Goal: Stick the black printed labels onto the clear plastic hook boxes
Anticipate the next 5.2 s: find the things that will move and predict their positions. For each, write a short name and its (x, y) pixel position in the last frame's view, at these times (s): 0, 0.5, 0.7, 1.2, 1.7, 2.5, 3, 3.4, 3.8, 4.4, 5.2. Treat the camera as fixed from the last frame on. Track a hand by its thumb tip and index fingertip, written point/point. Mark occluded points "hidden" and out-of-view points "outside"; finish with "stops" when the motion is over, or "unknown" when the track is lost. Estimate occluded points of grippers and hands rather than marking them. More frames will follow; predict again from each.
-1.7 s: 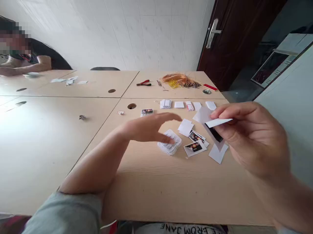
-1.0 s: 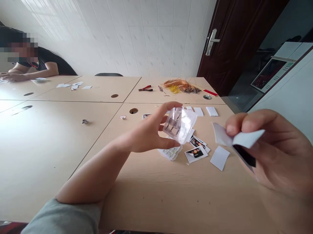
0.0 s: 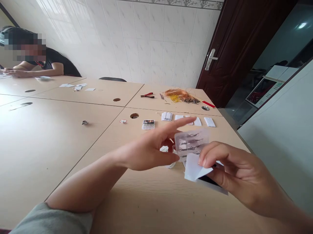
clear plastic hook box: (191, 144) (202, 135) (202, 140) (186, 133) (187, 144) (190, 150) (192, 151) stops
black printed label: (206, 176) (213, 180) (212, 180) (214, 183) (216, 171) (208, 168) (206, 159) (204, 158) stops
white backing paper: (197, 172) (198, 174) (198, 174) (201, 178) (206, 167) (211, 177) (208, 177) (209, 178) (205, 177) stops
left hand: (180, 157)/(197, 120) (187, 147)/(198, 135) (189, 153)/(206, 138) (179, 124)/(175, 118) (184, 132)/(187, 131) (201, 172)/(204, 157) (191, 157)/(196, 139) (191, 149)/(203, 131) (195, 152)/(203, 136) stops
right hand: (205, 165)/(208, 172) (214, 171)/(212, 175) (213, 170)/(212, 174) (209, 169)/(208, 171) (212, 152)/(224, 152) (215, 167)/(212, 172) (206, 156)/(198, 151) (203, 155)/(196, 150) (203, 156)/(196, 150) stops

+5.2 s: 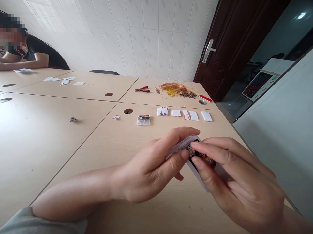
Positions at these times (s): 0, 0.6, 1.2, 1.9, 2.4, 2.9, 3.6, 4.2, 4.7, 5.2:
left hand: (191, 150)/(199, 135) (191, 148)/(198, 138) (191, 152)/(201, 129) (191, 156)/(202, 136) (189, 153)/(203, 138) (190, 154)/(205, 139) (189, 153)/(203, 139) stops

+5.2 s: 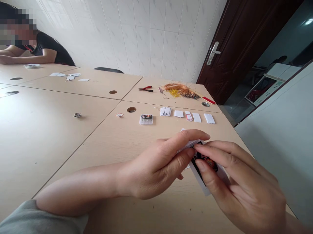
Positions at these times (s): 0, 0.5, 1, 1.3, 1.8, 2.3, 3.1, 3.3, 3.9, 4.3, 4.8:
clear plastic hook box: (194, 155) (193, 155) (190, 153) (188, 150) (188, 153) (189, 153) (186, 152) (185, 151) (188, 153) (189, 152) (191, 153)
black printed label: (204, 162) (202, 160) (197, 156) (194, 152) (195, 157) (194, 158) (188, 152) (187, 152) (190, 155) (192, 153) (195, 154)
white backing paper: (203, 183) (204, 185) (207, 181) (214, 180) (218, 181) (218, 185) (210, 179) (208, 179) (207, 183) (203, 177) (204, 175)
left hand: (194, 150)/(209, 141) (194, 144)/(208, 135) (194, 138)/(204, 131) (193, 138)/(201, 130) (196, 148)/(197, 145) (202, 154)/(194, 148) (195, 150)/(189, 145) (193, 148)/(190, 144) (194, 144)/(199, 143) (192, 137)/(198, 136) (192, 139)/(204, 136)
right hand: (202, 158)/(194, 149) (203, 162)/(201, 145) (207, 189)/(209, 146) (205, 197)/(210, 155) (213, 164)/(205, 148) (214, 166)/(212, 162) (215, 173)/(211, 168) (216, 172)/(207, 165) (207, 167)/(193, 152) (214, 169)/(198, 158) (216, 168)/(205, 162)

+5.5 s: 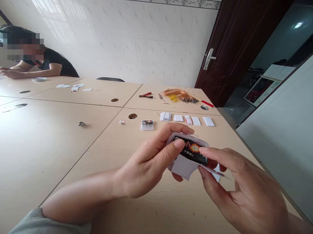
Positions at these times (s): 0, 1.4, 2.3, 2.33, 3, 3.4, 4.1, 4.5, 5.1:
clear plastic hook box: (187, 152) (185, 153) (178, 146) (178, 146) (176, 145) (176, 145) (168, 129) (166, 127) (157, 130)
black printed label: (191, 150) (186, 153) (177, 143) (177, 143) (176, 141) (176, 141) (167, 120) (166, 117) (159, 127)
white backing paper: (197, 169) (194, 169) (186, 173) (186, 173) (185, 171) (188, 169) (205, 139) (203, 142) (196, 140)
left hand: (183, 138)/(192, 137) (192, 146)/(184, 143) (193, 143)/(186, 137) (192, 142)/(185, 135) (189, 138)/(183, 128) (183, 135)/(182, 126) (168, 115)/(170, 113) (166, 112)/(170, 112) (166, 124)/(165, 124)
right hand: (210, 163)/(201, 153) (207, 162)/(196, 157) (210, 168)/(193, 170) (209, 169)/(193, 171) (201, 167)/(187, 155) (204, 165)/(191, 156) (210, 138)/(207, 140) (196, 140)/(198, 137) (195, 140)/(194, 136)

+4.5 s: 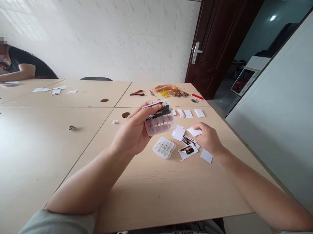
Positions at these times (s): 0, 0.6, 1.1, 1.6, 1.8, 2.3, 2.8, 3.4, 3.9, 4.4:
clear plastic hook box: (159, 118) (152, 126) (153, 129) (154, 132) stops
black printed label: (158, 110) (153, 122) (155, 127) (156, 131) stops
white backing paper: (195, 131) (188, 131) (192, 129) (196, 128) (200, 126) (220, 105) (229, 136) (220, 142) (235, 143) (247, 152)
black label on white sheet: (179, 133) (179, 133) (179, 133) (178, 126) (180, 122) (188, 123) (185, 116) (197, 125) (209, 132) (217, 137)
black label on white sheet: hidden hidden hidden hidden hidden (196, 123) (195, 117) (207, 120) (200, 121) (174, 121)
black label on white sheet: (188, 140) (188, 140) (188, 140) (184, 135) (191, 131) (208, 138) (194, 143) (188, 149) stops
black label on white sheet: (195, 146) (195, 146) (195, 146) (195, 146) (193, 143) (204, 142) stops
left hand: (158, 106)/(162, 105) (159, 119)/(159, 119) (175, 129)/(171, 124) (183, 129)/(180, 124) (184, 128)/(185, 122) (192, 122)/(193, 121) (187, 115)/(193, 112) (203, 131)/(203, 118) (200, 123)/(206, 123) (184, 123)/(176, 123)
right hand: (188, 130)/(190, 127) (187, 130)/(187, 127) (193, 124)/(193, 122) (198, 121)/(197, 119) (204, 120)/(204, 115) (226, 103)/(229, 91) (223, 119)/(211, 116) (206, 122)/(208, 127) (221, 121)/(228, 131) (230, 127)/(239, 138)

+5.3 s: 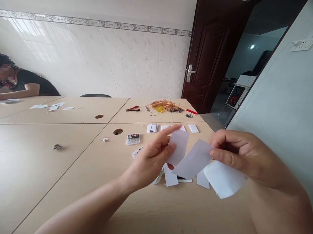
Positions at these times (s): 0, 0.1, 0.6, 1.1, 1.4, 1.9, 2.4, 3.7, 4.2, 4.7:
white backing paper: (225, 179) (222, 174) (227, 168) (219, 164) (224, 148) (198, 161) (185, 141) (191, 128) (191, 129) (187, 129)
black label on white sheet: (193, 160) (191, 156) (200, 152) (192, 149) (187, 169) (187, 185) stops
black label on white sheet: (177, 147) (178, 147) (177, 150) (178, 157) (178, 171) (178, 167) (178, 163) stops
left hand: (175, 142)/(182, 128) (176, 142)/(187, 147) (188, 156)/(185, 132) (182, 140)/(185, 138) (186, 162)/(188, 155) (194, 163)/(193, 157) (182, 141)/(179, 142) unknown
right hand: (204, 148)/(215, 160) (202, 146)/(212, 158) (227, 150)/(222, 163) (212, 142)/(207, 153) (213, 128)/(212, 131) (188, 145)/(183, 144) (190, 141)/(187, 126) (187, 124)/(189, 123) (179, 127)/(180, 125) (184, 144)/(181, 142)

